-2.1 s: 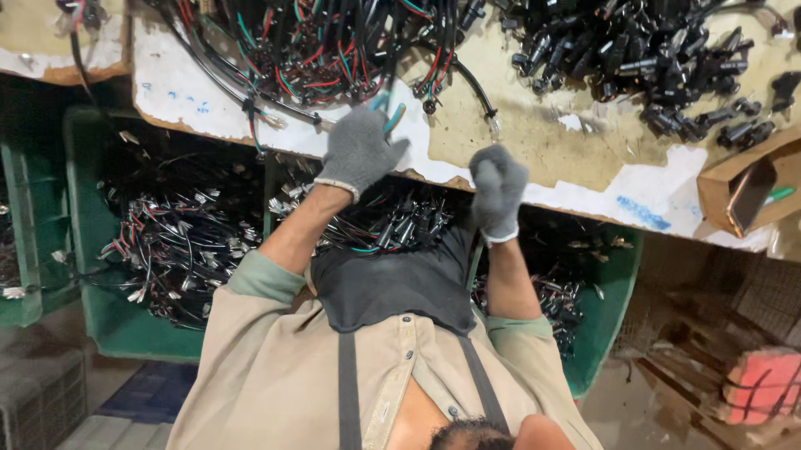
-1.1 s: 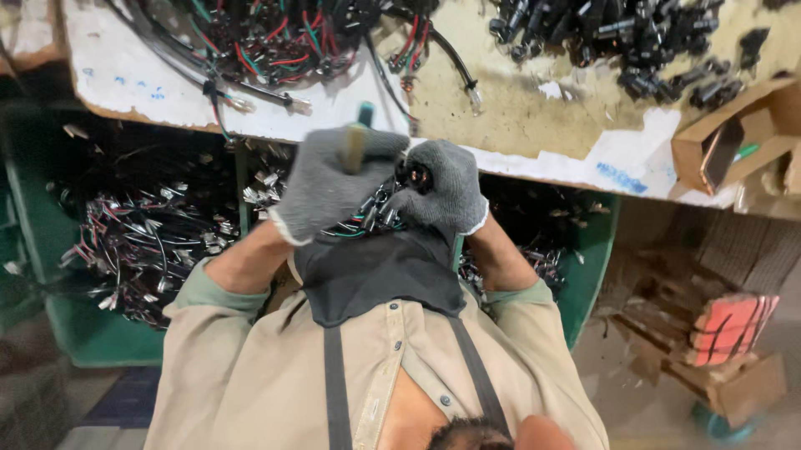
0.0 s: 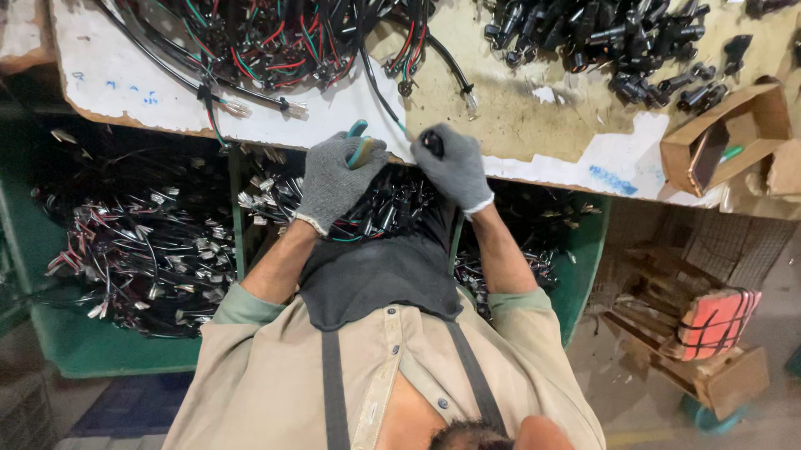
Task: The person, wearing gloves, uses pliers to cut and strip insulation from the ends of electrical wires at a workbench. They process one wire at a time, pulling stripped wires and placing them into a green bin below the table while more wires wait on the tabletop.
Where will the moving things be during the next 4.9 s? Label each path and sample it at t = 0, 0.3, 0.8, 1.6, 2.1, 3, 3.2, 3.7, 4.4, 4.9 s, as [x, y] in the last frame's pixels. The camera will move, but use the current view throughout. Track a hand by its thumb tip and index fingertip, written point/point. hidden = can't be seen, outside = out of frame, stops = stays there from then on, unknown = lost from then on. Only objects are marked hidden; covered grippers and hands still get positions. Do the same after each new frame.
pliers with teal and yellow handles: [357, 148] [362, 157] [374, 174] [432, 77] [375, 121] [381, 161] [242, 173] [404, 78] [358, 117] [360, 117]
black cable with red and green leads: [376, 85] [375, 104] [397, 123] hidden hidden hidden hidden hidden hidden hidden
black cable with red and green leads: hidden hidden hidden hidden [407, 64] [417, 98] [402, 114] [349, 229] [355, 216] hidden
black plastic switch housing: [432, 144] [422, 179] [416, 202] hidden hidden hidden hidden hidden hidden hidden
black plastic switch housing: hidden hidden hidden hidden hidden [418, 186] [401, 197] [398, 203] [395, 210] hidden
left hand: [386, 156]/[378, 146] [395, 178]/[391, 168] [396, 203]/[387, 187] [449, 105]/[428, 81] [368, 127]/[371, 122] [406, 169]/[415, 150] [387, 206]/[375, 197] [415, 76]/[404, 70] [358, 133]/[366, 116] [362, 133]/[369, 118]
right hand: [415, 145]/[424, 141] [403, 188]/[406, 175] [389, 231]/[395, 178] [375, 254]/[380, 208] [488, 1]/[497, 9] [397, 212]/[398, 161] [378, 218]/[397, 191] [382, 242]/[377, 217] [401, 229]/[409, 220] [430, 233]/[428, 214]

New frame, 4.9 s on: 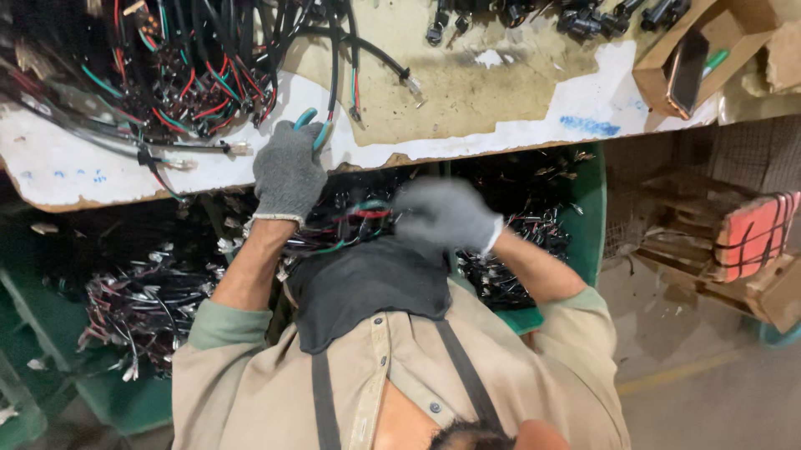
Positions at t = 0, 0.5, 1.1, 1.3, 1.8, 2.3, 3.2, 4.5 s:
pliers with teal and yellow handles: [310, 131] [210, 163] [224, 153] [212, 170] [325, 173] [319, 192] [333, 120] [325, 167]
black cable with red and green leads: [335, 69] [267, 92] [276, 77] [261, 93] [350, 110] [349, 111] hidden hidden
black cable with red and green leads: [354, 40] [354, 40] [354, 40] [354, 40] [354, 40] [354, 40] [361, 49] [351, 126]
black plastic switch housing: hidden hidden [465, 68] [418, 140] [392, 189] [386, 191] hidden hidden
black plastic switch housing: hidden hidden hidden hidden hidden hidden [481, 74] [390, 183]
left hand: [318, 146]/[320, 129] [257, 161]/[251, 129] [273, 153]/[261, 116] [266, 166]/[251, 131] [365, 181]/[362, 152] [347, 198]/[347, 178] [348, 127]/[345, 122] [366, 181]/[367, 155]
right hand: [409, 228]/[403, 209] [495, 19]/outside [447, 86]/[451, 72] [399, 139]/[403, 127] [370, 224]/[377, 170] [358, 224]/[360, 180] [452, 72]/[472, 65] [370, 228]/[370, 157]

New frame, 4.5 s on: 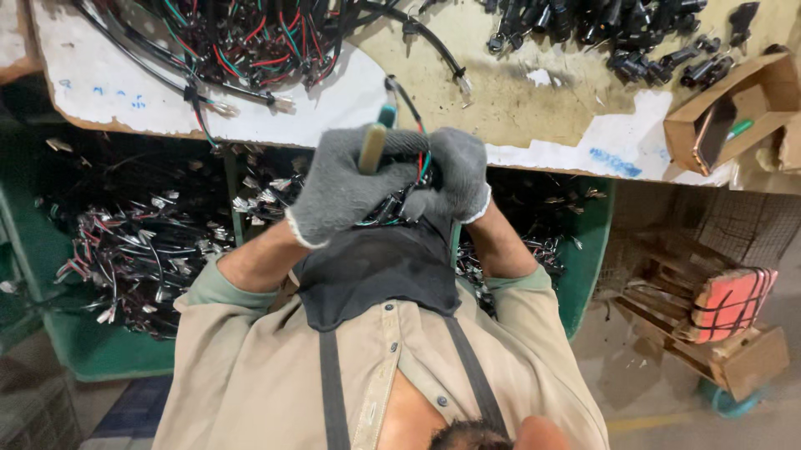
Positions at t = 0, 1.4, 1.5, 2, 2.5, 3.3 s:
pliers with teal and yellow handles: [374, 144] [313, 79] [321, 80] [340, 99] [309, 128] [235, 151]
black cable with red and green leads: hidden [344, 31] [342, 22] [355, 41] [357, 68] [414, 107]
black plastic switch housing: hidden hidden hidden [562, 14] [414, 160] [403, 181]
left hand: [411, 167]/[417, 142] [323, 86]/[311, 61] [325, 85]/[321, 67] [345, 110]/[346, 95] [362, 147]/[361, 110] [348, 172]/[327, 135]

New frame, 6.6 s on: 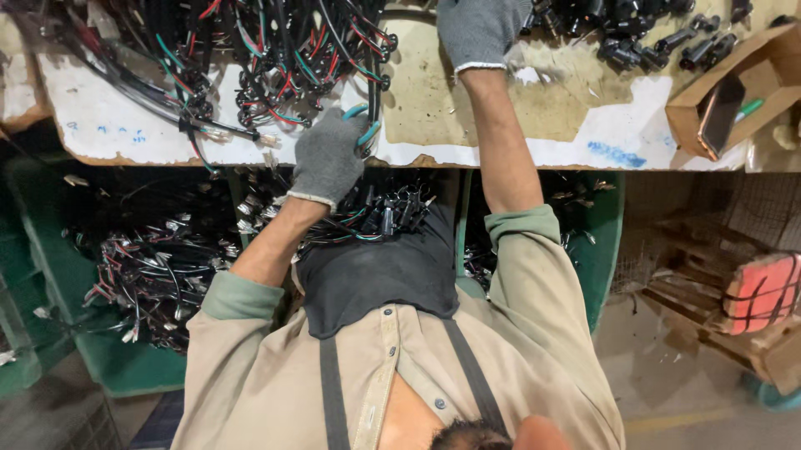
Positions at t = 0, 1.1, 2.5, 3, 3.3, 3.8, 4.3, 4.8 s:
pliers with teal and yellow handles: [360, 126] [364, 170] [357, 134] [305, 130] [351, 174] [357, 188] [350, 190] [293, 176]
black cable with red and green leads: [374, 94] [392, 109] hidden hidden hidden hidden hidden hidden
black cable with red and green leads: hidden hidden [382, 104] [376, 107] [404, 134] [402, 142] [399, 134] [347, 135]
black plastic switch housing: hidden hidden hidden [433, 147] [405, 198] [404, 213] [403, 206] [427, 195]
left hand: [356, 141]/[365, 127] [387, 176]/[395, 146] [350, 145]/[360, 133] [355, 159]/[359, 133] [389, 190]/[394, 165] [388, 204]/[394, 178] [386, 207]/[389, 173] [346, 195]/[341, 149]
right hand: outside [378, 208]/[374, 162] unknown

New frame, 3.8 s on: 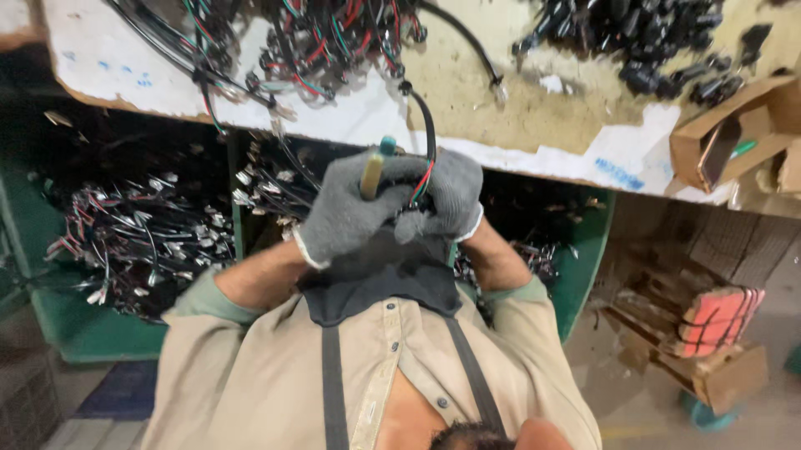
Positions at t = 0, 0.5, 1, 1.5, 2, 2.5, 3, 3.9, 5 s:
pliers with teal and yellow handles: [376, 170] [365, 172] [313, 148] [375, 161] [379, 319] [389, 73] [369, 90] [366, 124] [363, 134]
black cable with red and green leads: [429, 130] [424, 122] [376, 114] [418, 120] [363, 160] hidden hidden hidden hidden
black cable with red and green leads: hidden hidden hidden hidden hidden hidden [364, 24] [374, 68] [363, 70]
black plastic switch housing: [419, 202] [416, 195] [439, 188] [423, 190] hidden hidden hidden hidden hidden
black plastic switch housing: hidden hidden hidden hidden hidden hidden [550, 55] [415, 157] [413, 169]
left hand: [405, 191]/[415, 165] [400, 195]/[408, 161] [366, 175]/[366, 128] [409, 182]/[417, 148] [419, 258]/[418, 242] [396, 87]/[380, 89] [382, 117]/[367, 96] [398, 155]/[387, 140] [399, 156]/[387, 154]
right hand: [394, 238]/[396, 174] [383, 207]/[411, 181] [432, 183]/[433, 179] [395, 214]/[409, 169] [381, 233]/[377, 211] [475, 62]/[508, 45] [531, 30]/[553, 33] [387, 192]/[405, 145] [388, 200]/[405, 151]

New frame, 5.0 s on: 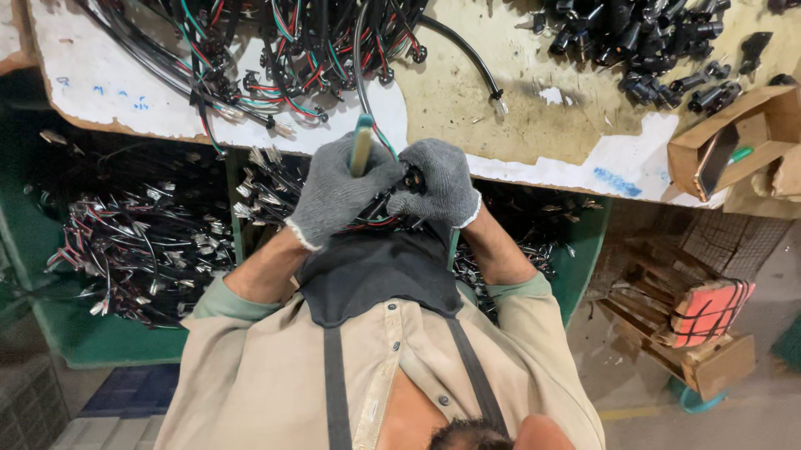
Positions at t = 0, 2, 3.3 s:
pliers with teal and yellow handles: [362, 148] outside hidden
black cable with red and green leads: [360, 81] [360, 139] [436, 132]
black plastic switch housing: [412, 179] [397, 215] [450, 196]
left hand: [398, 169]/[386, 167] outside [323, 24]/[320, 22]
right hand: [387, 210]/[403, 161] [404, 219]/[396, 197] [472, 211]/[450, 209]

